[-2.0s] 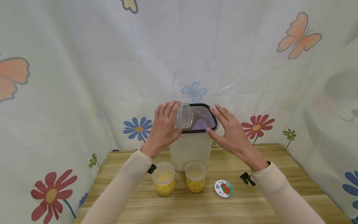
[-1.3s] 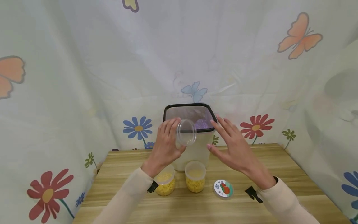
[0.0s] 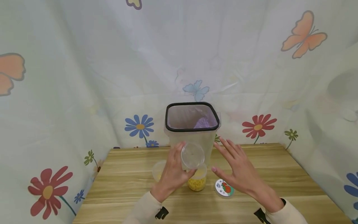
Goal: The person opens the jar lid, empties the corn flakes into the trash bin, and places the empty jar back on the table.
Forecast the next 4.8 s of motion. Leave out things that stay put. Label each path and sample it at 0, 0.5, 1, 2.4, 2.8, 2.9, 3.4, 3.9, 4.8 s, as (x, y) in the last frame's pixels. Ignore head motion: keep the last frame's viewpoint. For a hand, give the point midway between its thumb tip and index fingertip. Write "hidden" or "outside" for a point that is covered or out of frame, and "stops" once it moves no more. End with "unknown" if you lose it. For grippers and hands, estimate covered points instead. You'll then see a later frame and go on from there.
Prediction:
empty clear plastic jar: (192, 157) (195, 164) (202, 170) (219, 189) (221, 190) (222, 190) (223, 189) (224, 187) (226, 180)
round lid with colorful printed label: (225, 188) (225, 188) (225, 188) (225, 188) (225, 188) (225, 188) (226, 185) (229, 182) (236, 176)
left hand: (193, 155) (198, 161) (205, 166) (221, 186) (222, 186) (222, 186) (223, 187) (225, 184) (227, 176)
right hand: (216, 155) (221, 158) (228, 160) (238, 169) (239, 171) stops

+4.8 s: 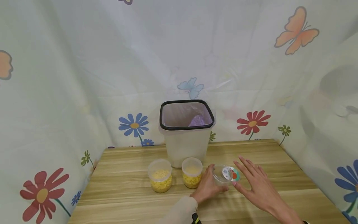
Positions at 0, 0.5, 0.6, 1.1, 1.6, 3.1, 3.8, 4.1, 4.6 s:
left hand: (222, 173) (222, 172) (222, 171) (226, 164) (224, 159) (201, 162) (195, 165) stops
right hand: (234, 170) (234, 170) (234, 170) (234, 165) (234, 162) unknown

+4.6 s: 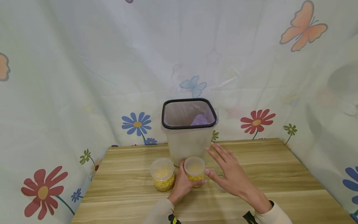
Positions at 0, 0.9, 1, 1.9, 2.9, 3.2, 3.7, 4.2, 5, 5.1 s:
small clear jar of corn flakes: (195, 173) (194, 173) (194, 172) (194, 165) (183, 163) (183, 164) stops
left hand: (197, 167) (197, 167) (197, 166) (197, 161) (192, 158) (191, 159) (192, 160) (193, 161) stops

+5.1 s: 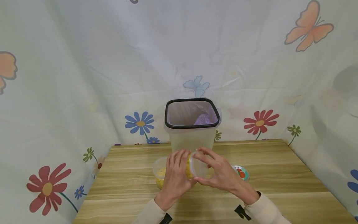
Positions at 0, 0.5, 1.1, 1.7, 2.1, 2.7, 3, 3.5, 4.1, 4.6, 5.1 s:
right hand: (195, 166) (197, 174) (195, 158) (194, 158) (194, 163) (195, 171) (196, 157) (195, 155) (193, 164) (195, 169) (194, 162)

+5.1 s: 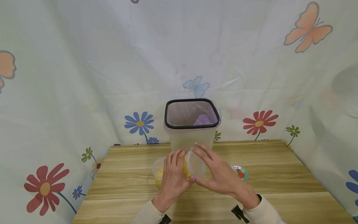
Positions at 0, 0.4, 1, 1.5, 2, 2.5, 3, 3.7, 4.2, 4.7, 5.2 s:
translucent white jar lid: (196, 163) (196, 162) (196, 163) (196, 165) (196, 162) (196, 161) (195, 163) (195, 162) (196, 160) (200, 160) (205, 163)
left hand: (193, 163) (193, 159) (193, 160) (193, 163) (193, 161) (192, 159) (192, 163) (191, 163) (191, 161) (190, 161) (186, 160)
right hand: (194, 162) (195, 155) (193, 158) (194, 166) (194, 156) (192, 155) (192, 162) (193, 158) (194, 153) (194, 154) (201, 157)

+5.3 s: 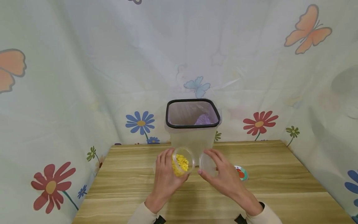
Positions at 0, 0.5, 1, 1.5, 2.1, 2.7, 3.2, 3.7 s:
small clear jar of corn flakes: (181, 163) (176, 162) (176, 162) (176, 162) (175, 161) (175, 161) (173, 160) (172, 156)
translucent white jar lid: (208, 164) (204, 175) (201, 180) (201, 183) (203, 184) (204, 186) stops
left hand: (185, 159) (180, 159) (179, 158) (179, 158) (179, 158) (178, 158) (176, 157) (176, 154)
right hand: (203, 159) (199, 171) (197, 176) (197, 179) (200, 181) (201, 185) (197, 178) (197, 166)

